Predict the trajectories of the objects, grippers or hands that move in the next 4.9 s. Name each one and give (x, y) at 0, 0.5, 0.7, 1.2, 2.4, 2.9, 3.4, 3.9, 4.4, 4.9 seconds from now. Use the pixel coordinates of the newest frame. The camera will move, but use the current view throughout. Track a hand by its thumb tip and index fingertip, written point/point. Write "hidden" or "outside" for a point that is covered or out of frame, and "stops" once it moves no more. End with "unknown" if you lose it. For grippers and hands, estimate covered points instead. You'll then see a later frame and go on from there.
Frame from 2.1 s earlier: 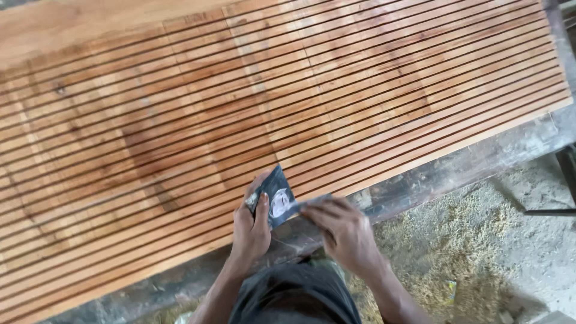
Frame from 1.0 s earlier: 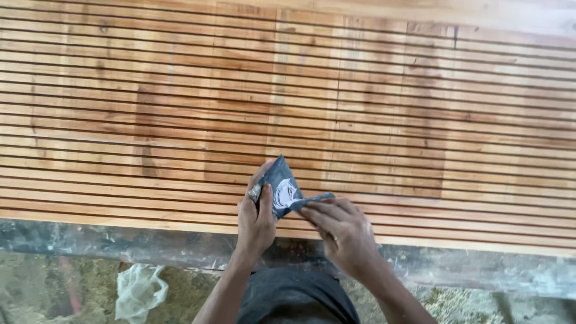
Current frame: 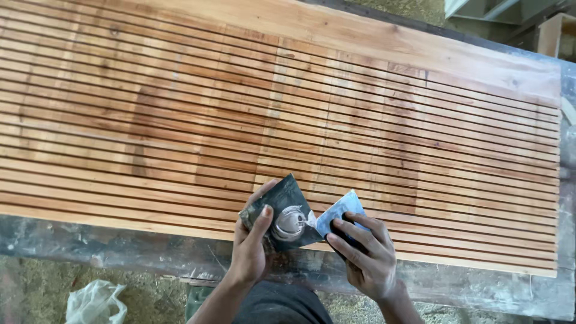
wide metal scraper with a putty blob: (284, 214) (311, 255) (313, 256) (321, 222) (306, 218) (311, 214) (348, 202) (326, 228) (270, 171) (265, 173)
small metal scraper blade: (342, 219) (358, 250) (358, 257) (350, 220) (356, 224) (338, 238) (380, 209) (377, 243) (395, 237) (371, 230)
left hand: (269, 207)/(273, 182) (305, 240)/(324, 229) (308, 241)/(325, 231) (316, 212)/(309, 235) (289, 213)/(304, 193) (306, 208)/(308, 221) (339, 198)/(347, 204) (327, 211)/(331, 218) (264, 166)/(267, 170) (259, 171)/(263, 169)
right hand: (332, 242)/(326, 233) (355, 231)/(356, 222) (343, 244)/(352, 231) (354, 244)/(339, 229) (350, 239)/(339, 228) (338, 255)/(324, 249) (378, 230)/(376, 219) (378, 257)/(365, 247) (392, 237)/(383, 226) (377, 237)/(366, 224)

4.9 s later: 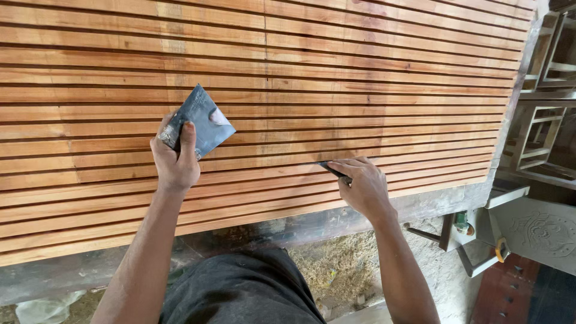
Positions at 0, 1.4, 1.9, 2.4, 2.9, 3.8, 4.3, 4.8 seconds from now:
wide metal scraper with a putty blob: (198, 124) (307, 193) (281, 175) (289, 193) (221, 148) (225, 152) (227, 153) (298, 181)
small metal scraper blade: (336, 171) (341, 217) (322, 180) (330, 210) (333, 174) (349, 169) (340, 174) (352, 199)
left hand: (190, 123)/(194, 119) (295, 194)/(304, 186) (274, 164)/(273, 174) (291, 180)/(285, 176) (215, 144)/(216, 124) (220, 150)/(221, 130) (223, 149)/(221, 130) (284, 172)/(287, 154)
right hand: (342, 178)/(330, 166) (338, 246)/(339, 225) (328, 186)/(326, 170) (337, 229)/(315, 221) (341, 182)/(328, 167) (358, 171)/(340, 165) (346, 177)/(338, 164) (352, 208)/(350, 189)

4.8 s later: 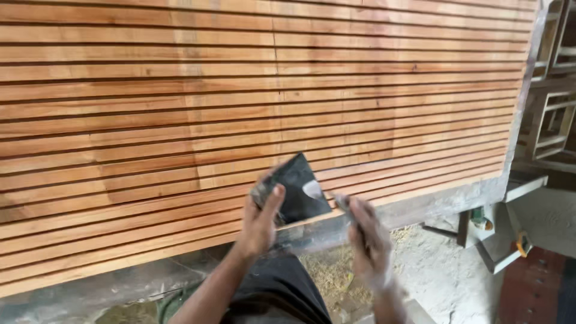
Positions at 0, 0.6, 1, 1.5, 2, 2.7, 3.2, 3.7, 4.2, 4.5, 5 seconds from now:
wide metal scraper with a putty blob: (293, 190) (282, 196) (267, 168) (172, 143) (176, 143) (180, 140) stops
small metal scraper blade: (347, 209) (330, 203) (327, 209) (317, 178) (314, 176) (318, 173) (317, 179) (308, 176) (305, 180) (309, 178) (300, 176)
left hand: (279, 181)/(282, 162) (281, 181)/(267, 181) (256, 152)/(253, 150) (160, 147)/(161, 136) (164, 145)/(165, 133) (170, 145)/(169, 131) stops
right hand: (347, 217)/(344, 198) (340, 218)/(325, 214) (336, 214)/(317, 211) (337, 185)/(322, 174) (331, 182)/(315, 172) (336, 181)/(319, 170) (311, 185)/(305, 175) (334, 180)/(315, 174) (319, 188)/(307, 176) (306, 189)/(298, 177) (319, 176)/(301, 176)

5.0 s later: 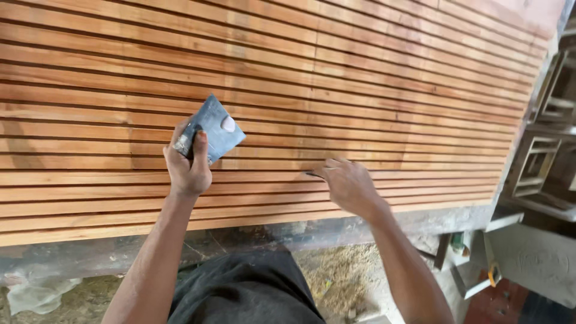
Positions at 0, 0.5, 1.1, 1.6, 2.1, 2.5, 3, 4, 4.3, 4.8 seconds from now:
wide metal scraper with a putty blob: (212, 131) (208, 130) (210, 132) (209, 131) (212, 134) (214, 135) (242, 151) (303, 191) (225, 126) (190, 121)
small metal scraper blade: (314, 175) (360, 175) (357, 167) (341, 171) (342, 176) (351, 168) (373, 159) (346, 211) (346, 187) (324, 179)
left hand: (202, 132)/(201, 121) (198, 132)/(195, 118) (201, 140)/(200, 129) (201, 135)/(199, 121) (202, 137)/(202, 123) (205, 136)/(204, 123) (227, 149)/(227, 133) (305, 178)/(297, 170) (213, 124)/(217, 123) (178, 125)/(179, 111)
right hand: (333, 176)/(315, 175) (361, 182)/(359, 172) (364, 169)/(352, 170) (354, 176)/(344, 172) (348, 178)/(339, 173) (356, 167)/(346, 166) (373, 164)/(365, 151) (345, 232)/(331, 220) (352, 196)/(340, 184) (332, 184)/(323, 174)

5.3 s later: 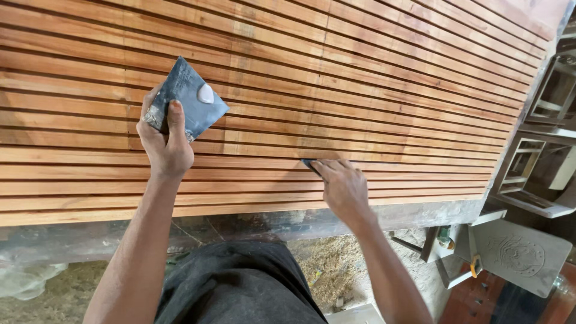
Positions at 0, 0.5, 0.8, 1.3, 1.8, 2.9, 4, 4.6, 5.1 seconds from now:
wide metal scraper with a putty blob: (187, 100) (188, 102) (187, 103) (189, 101) (192, 107) (280, 185) (185, 113) (188, 114) (191, 112)
small metal scraper blade: (311, 166) (318, 168) (303, 168) (300, 167) (332, 170) (321, 207) (300, 169) (313, 163) (300, 169)
left hand: (175, 103)/(176, 90) (177, 104)/(177, 89) (177, 104)/(177, 89) (177, 103)/(179, 87) (180, 108)/(182, 93) (279, 166)/(273, 162) (173, 112)/(178, 95) (175, 114)/(180, 97) (179, 114)/(183, 102)
right hand: (325, 169)/(315, 162) (325, 168)/(314, 160) (318, 176)/(307, 163) (313, 170)/(301, 159) (337, 174)/(328, 166) (328, 223)/(305, 217) (309, 180)/(300, 164) (323, 166)/(307, 161) (308, 181)/(303, 163)

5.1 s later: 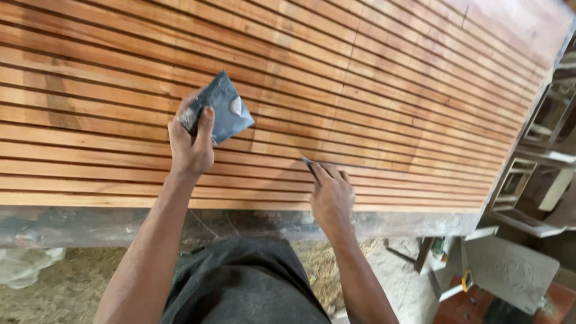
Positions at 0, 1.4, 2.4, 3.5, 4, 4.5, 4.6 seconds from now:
small metal scraper blade: (311, 169) (309, 174) (329, 170) (331, 165) (324, 168) (314, 159) (312, 160)
left hand: (209, 110)/(211, 99) (208, 99)/(211, 81) (214, 101)/(217, 84) (224, 99)/(228, 88) (224, 103)/(230, 88) stops
right hand: (319, 181)/(314, 164) (319, 179)/(307, 165) (334, 173)/(321, 166) (350, 165)/(326, 157) (336, 162)/(321, 161) (327, 159)/(313, 155) (324, 159)/(312, 154)

